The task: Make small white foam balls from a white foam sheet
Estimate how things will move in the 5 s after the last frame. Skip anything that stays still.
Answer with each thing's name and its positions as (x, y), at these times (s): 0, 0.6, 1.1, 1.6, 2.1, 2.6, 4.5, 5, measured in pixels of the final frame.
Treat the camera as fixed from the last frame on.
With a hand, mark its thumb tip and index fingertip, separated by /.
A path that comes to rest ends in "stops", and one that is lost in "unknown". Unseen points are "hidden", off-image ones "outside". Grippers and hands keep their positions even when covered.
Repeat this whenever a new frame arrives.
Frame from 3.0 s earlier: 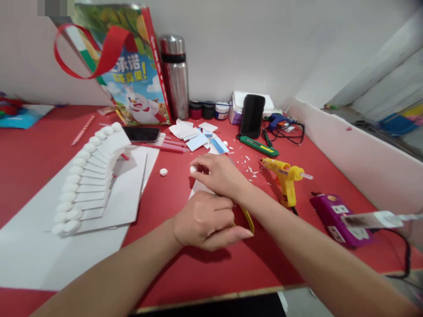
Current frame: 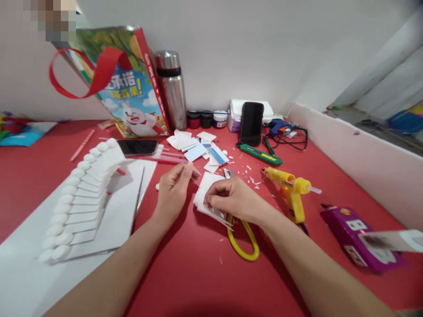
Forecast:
thin white foam sheet: (206, 195) (206, 195) (205, 208) (205, 200) (211, 187) (213, 191) (276, 286) (226, 214)
thin white foam sheet: hidden hidden hidden hidden hidden (217, 203) (209, 216) (209, 216)
left hand: (193, 166)/(199, 177) (189, 163)/(201, 176) (183, 162)/(201, 178) (186, 164)/(200, 175) (183, 162)/(195, 170) (209, 177)/(210, 173) (247, 238)/(244, 249) (216, 203)/(215, 190)
right hand: (212, 204)/(207, 208) (208, 227)/(207, 230) (212, 203)/(213, 201) (207, 211)/(204, 215) (199, 215)/(200, 214) (217, 179)/(216, 184) (208, 175)/(203, 182) (225, 161)/(211, 183)

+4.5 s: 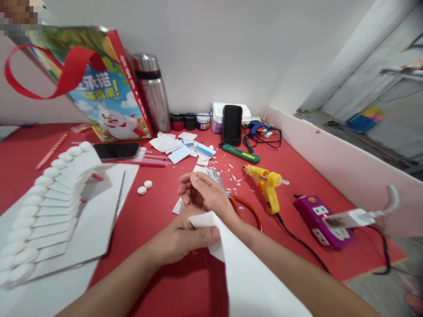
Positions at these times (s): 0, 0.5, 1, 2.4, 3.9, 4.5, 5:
thin white foam sheet: (248, 269) (207, 210) (207, 201) (205, 192) (207, 197) (206, 199) (204, 193)
left hand: (223, 229)/(223, 241) (197, 200)/(197, 188) (187, 182)/(187, 184) (177, 180)/(183, 177) (185, 178)/(185, 191) (182, 177)/(183, 194) (186, 180)/(187, 182)
right hand: (188, 174)/(184, 181) (203, 159)/(192, 182) (193, 185)/(194, 182) (209, 174)/(204, 174) (200, 175)/(198, 177) (200, 188)/(188, 175) (201, 177)/(193, 171)

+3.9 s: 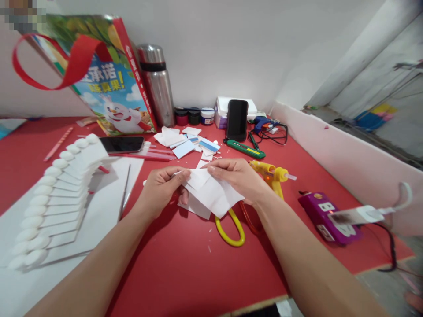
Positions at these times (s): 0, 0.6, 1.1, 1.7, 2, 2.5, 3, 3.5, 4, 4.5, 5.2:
thin white foam sheet: (213, 191) (211, 193) (209, 186) (208, 191) (211, 189) (208, 188) (209, 187) (210, 186) (213, 190) (218, 196) (208, 181)
left hand: (191, 172)/(190, 185) (188, 170)/(188, 188) (192, 173)/(192, 176) (184, 172)/(194, 170) (194, 174)/(196, 173) (196, 181)/(197, 163) (190, 181)/(198, 169) (193, 179)/(198, 170) (191, 177)/(192, 174) (194, 183)/(197, 178) (183, 175)/(190, 169)
right hand: (206, 168)/(203, 171) (206, 181)/(193, 169) (207, 171)/(198, 165) (211, 173)/(206, 174) (211, 168)/(204, 170) (202, 174)/(204, 173) (201, 177)/(206, 174) (204, 179)/(205, 171) (217, 177)/(209, 175) (213, 161)/(206, 172) (209, 184)/(200, 172)

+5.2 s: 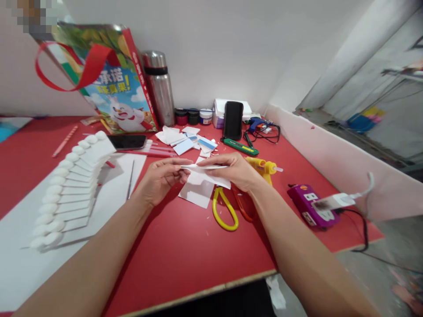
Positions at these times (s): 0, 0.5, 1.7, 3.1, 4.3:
thin white foam sheet: (206, 173) (216, 194) (231, 197) (226, 202) (227, 202)
left hand: (184, 167)/(190, 163) (193, 178)/(196, 175) (196, 179)/(197, 184) (197, 183)/(194, 189) (195, 178)/(193, 184)
right hand: (207, 175)/(199, 165) (209, 153)/(202, 165) (199, 178)/(204, 184) (203, 179)/(204, 184) (203, 175)/(203, 184)

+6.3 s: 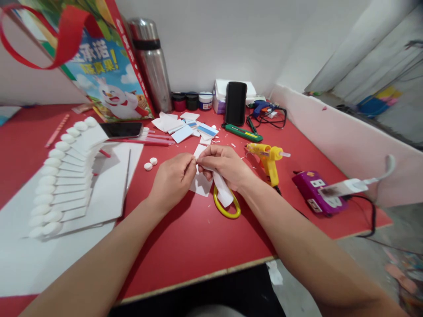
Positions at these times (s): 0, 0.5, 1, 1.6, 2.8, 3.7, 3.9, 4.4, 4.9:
thin white foam sheet: (222, 188) (222, 186) (225, 185) (226, 181) (220, 176) (201, 156) (200, 156) (196, 160) (208, 169)
left hand: (194, 161)/(193, 173) (192, 164)/(196, 160) (199, 160)/(203, 166) (198, 159)/(202, 162) (194, 157)/(198, 157) (195, 161)/(200, 154) (197, 162)/(203, 154) (192, 159)/(198, 160) (191, 161)/(198, 160)
right hand: (198, 161)/(203, 162) (198, 158)/(203, 159) (200, 159)/(205, 159) (196, 158)/(205, 155) (198, 149)/(199, 161) (200, 157)/(209, 170) (200, 157)/(209, 171) (197, 158)/(202, 174) (164, 115)/(155, 116)

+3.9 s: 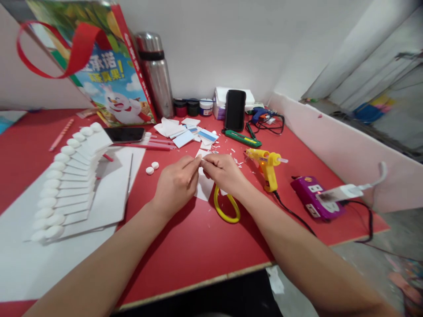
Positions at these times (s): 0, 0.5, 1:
thin white foam sheet: (201, 161) (197, 165) (209, 174)
left hand: (198, 167)/(204, 159) (193, 164)/(199, 165) (193, 165)/(198, 165)
right hand: (201, 162)/(210, 175) (198, 163)/(203, 178) (166, 121)/(157, 121)

